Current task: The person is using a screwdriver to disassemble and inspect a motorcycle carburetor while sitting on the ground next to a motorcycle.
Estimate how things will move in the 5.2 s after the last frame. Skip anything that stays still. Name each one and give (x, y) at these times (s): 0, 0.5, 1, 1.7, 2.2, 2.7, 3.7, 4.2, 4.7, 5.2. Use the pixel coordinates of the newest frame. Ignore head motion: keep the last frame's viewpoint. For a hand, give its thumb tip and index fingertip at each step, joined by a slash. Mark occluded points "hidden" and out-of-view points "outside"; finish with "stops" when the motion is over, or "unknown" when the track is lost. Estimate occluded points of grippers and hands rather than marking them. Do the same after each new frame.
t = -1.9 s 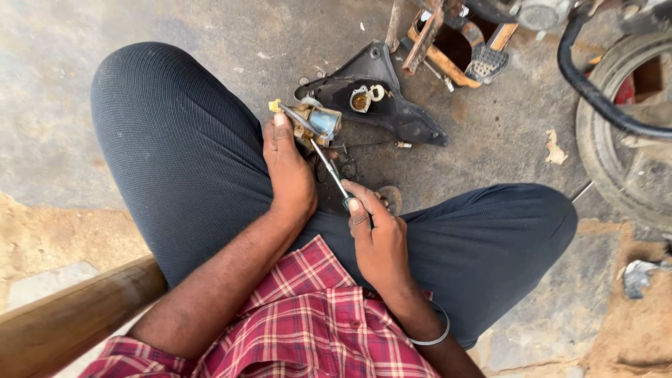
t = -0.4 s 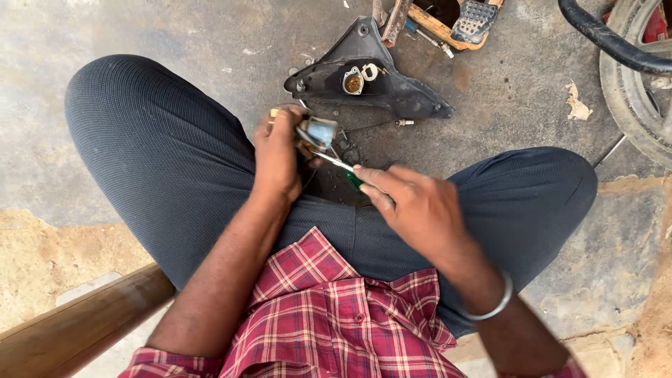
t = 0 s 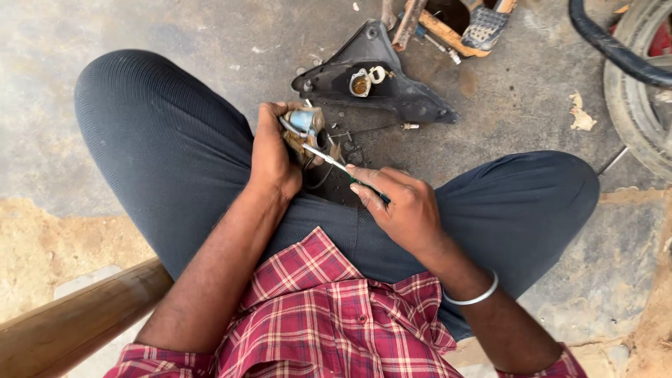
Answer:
metal carburetor with blue cap: (300, 128) (301, 130) (305, 127) (299, 119) (289, 113) (306, 118) (323, 139) (337, 143) (328, 135) (334, 137)
blue-handled screwdriver: (351, 172) (353, 168) (348, 169) (333, 173) (322, 173) (353, 166) (374, 165) (373, 169) (374, 184) (387, 179)
left hand: (280, 105)/(305, 108) (277, 104)/(303, 110) (280, 104)/(307, 110) (266, 105)/(292, 105) (256, 110)/(277, 102) (290, 105)/(294, 105) (309, 116)/(316, 122) (329, 123)/(331, 126) (319, 117)/(322, 120) (345, 132)/(330, 117)
right hand: (353, 192)/(349, 168) (362, 181)/(353, 165) (357, 183)/(353, 166) (338, 192)/(336, 169) (326, 188)/(324, 163) (357, 188)/(352, 162) (380, 186)/(373, 166) (391, 188)/(376, 168) (374, 202)/(371, 182) (393, 197)/(386, 178)

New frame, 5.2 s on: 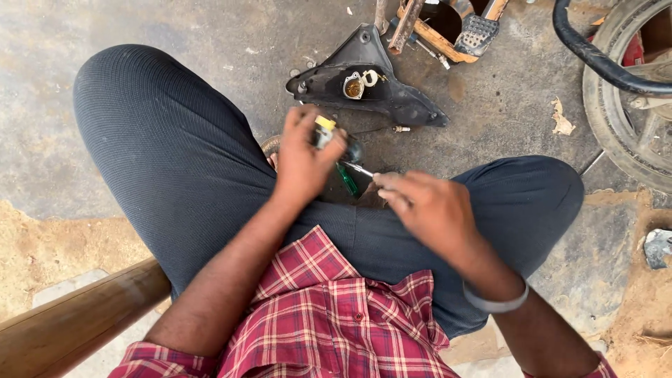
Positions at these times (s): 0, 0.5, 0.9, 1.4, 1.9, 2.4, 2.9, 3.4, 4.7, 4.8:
metal carburetor with blue cap: (331, 139) (343, 146) (350, 154) (358, 166) (337, 153) (308, 137) (315, 139) (328, 154) (325, 152) (323, 150)
blue-handled screwdriver: (382, 180) (463, 166) (545, 153) (483, 136) (476, 137) (384, 189) (365, 189) (390, 182) (381, 176) (380, 175)
left hand: (341, 133)/(326, 118) (356, 169)/(351, 110) (362, 183)/(364, 129) (359, 195)/(368, 147) (331, 137)/(322, 123) (282, 107)/(309, 109) (288, 115)/(309, 109) (309, 121)/(332, 130) (305, 119)/(333, 127) (304, 120)/(330, 125)
right hand: (388, 198)/(382, 179) (465, 187)/(463, 163) (519, 144)/(531, 136) (466, 134)/(469, 126) (452, 141)/(457, 132) (388, 209)/(391, 185) (366, 210)/(366, 186) (393, 193)/(383, 175) (388, 198)/(382, 178) (386, 197)/(381, 176)

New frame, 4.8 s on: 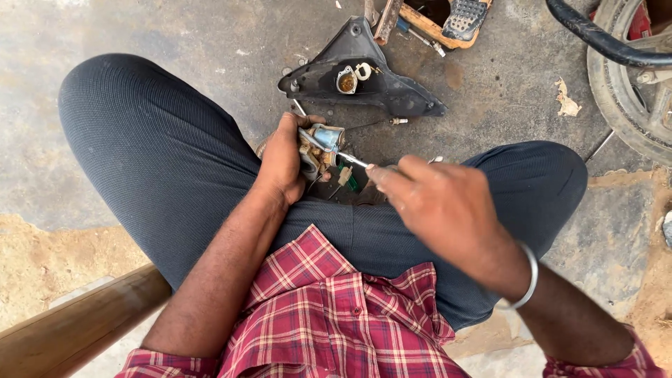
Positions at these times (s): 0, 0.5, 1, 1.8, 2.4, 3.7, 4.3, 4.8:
metal carburetor with blue cap: (319, 148) (289, 125) (287, 123) (291, 131) (303, 141) (286, 123) (291, 120) (293, 121)
blue-handled screwdriver: (375, 170) (325, 176) (323, 174) (340, 176) (356, 175) (321, 174) (341, 168) (350, 167)
left hand: (298, 119)/(326, 122) (256, 110)/(281, 104) (255, 108)/(281, 101) (258, 108)/(286, 103) (281, 111)/(310, 111) (266, 108)/(266, 100) (274, 109)/(270, 98) (269, 109)/(271, 93)
right hand: (382, 192)/(376, 171) (334, 201)/(327, 175) (325, 199)/(327, 174) (353, 198)/(339, 174) (363, 198)/(356, 175) (328, 200)/(323, 169) (340, 171)/(334, 158) (358, 173)/(343, 160)

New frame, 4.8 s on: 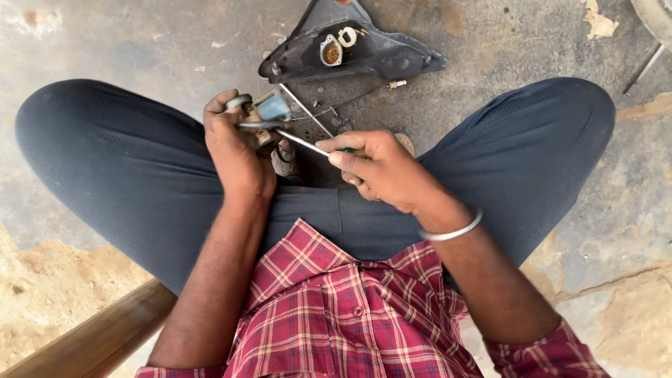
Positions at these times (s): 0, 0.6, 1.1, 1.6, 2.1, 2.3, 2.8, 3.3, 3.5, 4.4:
metal carburetor with blue cap: (260, 118) (248, 113) (267, 120) (317, 164) (310, 177) (281, 200) (272, 203) (272, 174) (271, 189) (285, 194)
blue-handled screwdriver: (328, 154) (307, 155) (351, 155) (445, 146) (441, 117) (393, 196) (361, 222) (358, 182) (355, 202) (347, 197)
left hand: (231, 111)/(232, 93) (235, 115)/(215, 99) (274, 114)/(252, 103) (331, 179)/(315, 152) (304, 177)/(309, 151) (255, 170)/(295, 163) (236, 163)/(289, 167) (216, 143)/(255, 139) (215, 142)/(275, 147) (240, 136)/(299, 158)
right hand: (336, 159)/(320, 148) (300, 160)/(298, 141) (358, 176)/(362, 148) (384, 160)/(391, 161) (437, 152)/(439, 128) (411, 217)/(402, 183) (375, 246)/(364, 222) (362, 198)/(361, 174) (368, 225)/(358, 192) (365, 220)/(351, 196)

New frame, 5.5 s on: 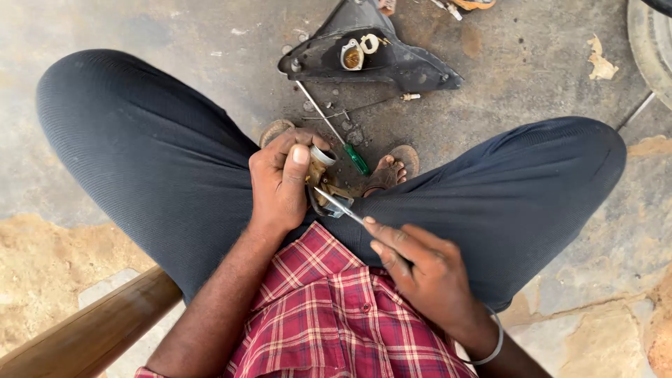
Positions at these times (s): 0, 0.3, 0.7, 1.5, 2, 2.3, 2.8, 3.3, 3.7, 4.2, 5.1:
metal carburetor with blue cap: (323, 184) (327, 184) (326, 183) (289, 181) (291, 178) (290, 176) (289, 173) (303, 184) (307, 208) (307, 223) (287, 203)
blue-handled screwdriver: (365, 224) (377, 222) (359, 220) (364, 198) (349, 206) (344, 204) (361, 201) (366, 212) (392, 220) (416, 232) (365, 220)
left hand: (303, 148)/(323, 147) (322, 170)/(331, 154) (316, 165)/(321, 149) (211, 116)/(296, 142) (217, 123)/(296, 142) (219, 126)/(292, 140) (211, 128)/(284, 135) (242, 145)/(306, 153) (264, 180)/(329, 180) (256, 189)/(332, 201) (218, 131)/(299, 168)
right hand: (376, 245)/(370, 216) (386, 245)/(383, 217) (365, 253)/(362, 223) (378, 220)/(370, 190) (358, 233)/(353, 206) (351, 226)/(345, 202) (369, 222)/(365, 195) (380, 238)/(372, 210) (409, 234)/(400, 216) (437, 235)/(423, 231) (378, 239)/(368, 216)

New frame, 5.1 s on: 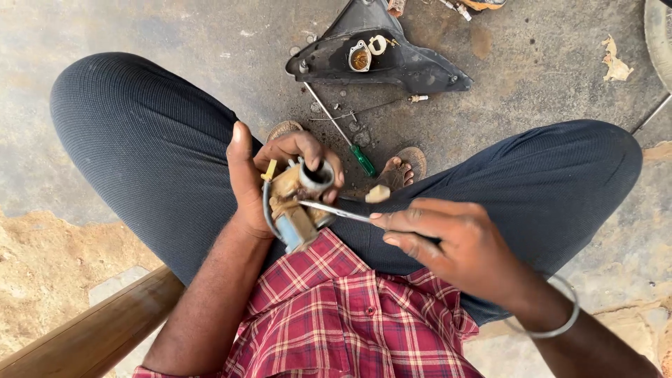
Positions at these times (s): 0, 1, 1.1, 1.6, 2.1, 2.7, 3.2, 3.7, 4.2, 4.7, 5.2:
metal carburetor with blue cap: (298, 202) (278, 176) (280, 180) (282, 165) (358, 239) (387, 227) (399, 302) (374, 150) (375, 150) (396, 171) (487, 184)
blue-handled screwdriver: (376, 222) (462, 185) (494, 161) (396, 180) (466, 137) (464, 139) (462, 147) (430, 143) (424, 140) (413, 142) (527, 140)
left hand: (232, 127)/(311, 166) (211, 122)/(277, 134) (213, 123)/(281, 136) (209, 119)/(280, 123) (316, 235)/(348, 198) (387, 268)/(388, 218) (413, 309)/(405, 232) (330, 127)/(353, 94) (376, 190)/(360, 97) (379, 179)/(405, 155) (268, 155)/(236, 107)
right hand: (388, 241)/(379, 217) (481, 212)/(481, 177) (515, 196)/(507, 163) (426, 204)/(420, 175) (465, 151)/(466, 134) (464, 154)/(464, 135) (463, 164)/(466, 142) (401, 159)/(401, 144) (428, 153)/(402, 134) (433, 150)/(397, 140) (540, 187)/(503, 142)

